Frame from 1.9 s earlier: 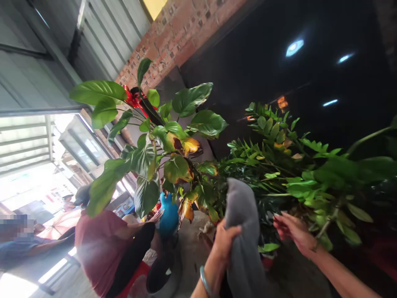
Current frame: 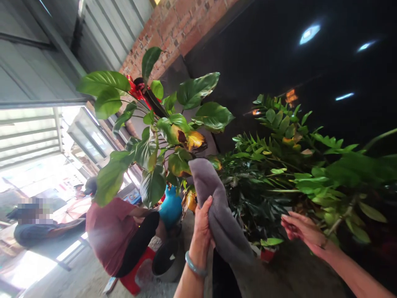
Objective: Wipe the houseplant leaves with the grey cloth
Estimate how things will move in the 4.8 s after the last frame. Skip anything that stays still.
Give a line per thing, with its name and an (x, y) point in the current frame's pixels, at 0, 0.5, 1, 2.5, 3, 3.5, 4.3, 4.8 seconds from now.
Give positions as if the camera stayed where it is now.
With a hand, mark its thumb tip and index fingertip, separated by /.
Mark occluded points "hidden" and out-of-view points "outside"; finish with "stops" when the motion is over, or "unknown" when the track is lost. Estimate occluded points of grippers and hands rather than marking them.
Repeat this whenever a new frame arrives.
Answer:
grey cloth: (222, 219) (219, 222) (217, 224) (233, 259) (234, 261) (228, 263) (255, 254) (266, 259)

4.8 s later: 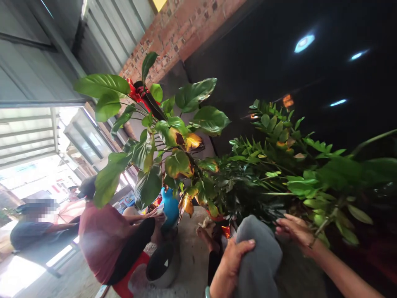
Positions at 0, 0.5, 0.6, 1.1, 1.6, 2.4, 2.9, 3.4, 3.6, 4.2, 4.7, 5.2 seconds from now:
grey cloth: (258, 260) (261, 260) (252, 240) (248, 237) (240, 240) (229, 249) (222, 233) (230, 247) (233, 251) (235, 258) (235, 252) (236, 225)
left hand: (254, 238)/(255, 235) (258, 247)/(258, 239) (245, 229)/(246, 219) (240, 222)/(241, 216) (234, 230)/(237, 222) (221, 222)/(223, 225) (215, 210)/(217, 214) unknown
right hand: (272, 220)/(282, 217) (276, 219)/(275, 209) (275, 221)/(275, 212) (272, 221)/(273, 218) stops

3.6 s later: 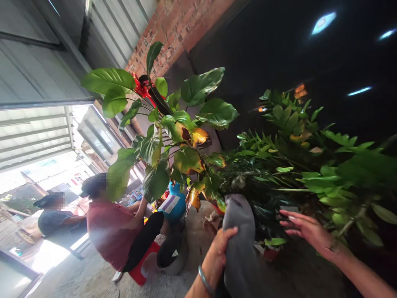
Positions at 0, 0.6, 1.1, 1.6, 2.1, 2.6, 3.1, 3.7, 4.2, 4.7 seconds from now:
grey cloth: (241, 247) (244, 254) (243, 247) (244, 222) (252, 203) (250, 195) (244, 203) (246, 209) (244, 209) (241, 209)
left hand: (236, 226)/(237, 226) (237, 235)/(233, 223) (237, 230)/(238, 232) (238, 205)/(236, 205) (248, 191)/(245, 189) (245, 187)/(243, 183) (239, 197)/(239, 193) (242, 200)/(241, 197) (239, 203)/(239, 197) (235, 201)/(234, 196)
right hand: (287, 218)/(281, 213) (287, 217)/(282, 213) (288, 218)/(281, 214) (289, 216)/(282, 213) (291, 210)/(282, 210) (293, 205)/(280, 209) (295, 207)/(287, 208) (297, 208)/(291, 208) (286, 223)/(287, 216) (286, 224)/(283, 219)

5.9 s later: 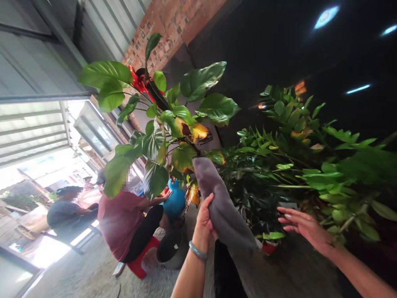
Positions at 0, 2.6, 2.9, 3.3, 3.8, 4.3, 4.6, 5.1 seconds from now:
grey cloth: (222, 207) (265, 232) (256, 203) (263, 225) (271, 250) (272, 252) (241, 225) (222, 210)
left hand: (216, 197)/(217, 198) (256, 221)/(259, 212) (250, 197)/(247, 193) (250, 225)/(254, 216) (262, 246)/(266, 236) (269, 250)/(268, 241) (232, 207)/(233, 208) (213, 195)/(216, 197)
right hand: (284, 216)/(279, 211) (292, 205)/(287, 207) (298, 204)/(290, 205) (297, 205)/(289, 206) (294, 208)/(291, 208) (288, 217)/(290, 211) (284, 219)/(285, 213) (284, 221)/(284, 215)

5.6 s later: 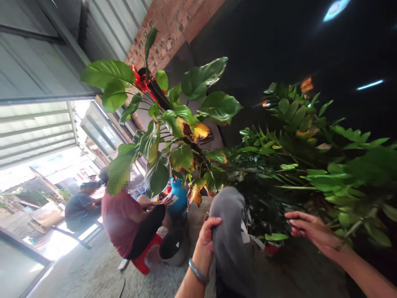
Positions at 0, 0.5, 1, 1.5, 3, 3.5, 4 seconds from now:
grey cloth: (230, 235) (268, 253) (272, 253) (266, 215) hidden (240, 227) hidden
left hand: (222, 221)/(223, 219) (260, 266)/(260, 256) (253, 242)/(261, 243) (249, 230)/(252, 221) (231, 196)/(232, 196) (223, 200)/(239, 200) unknown
right hand: (286, 222)/(287, 217) (290, 221)/(291, 214) (278, 280)/(274, 262) (263, 212)/(263, 204) unknown

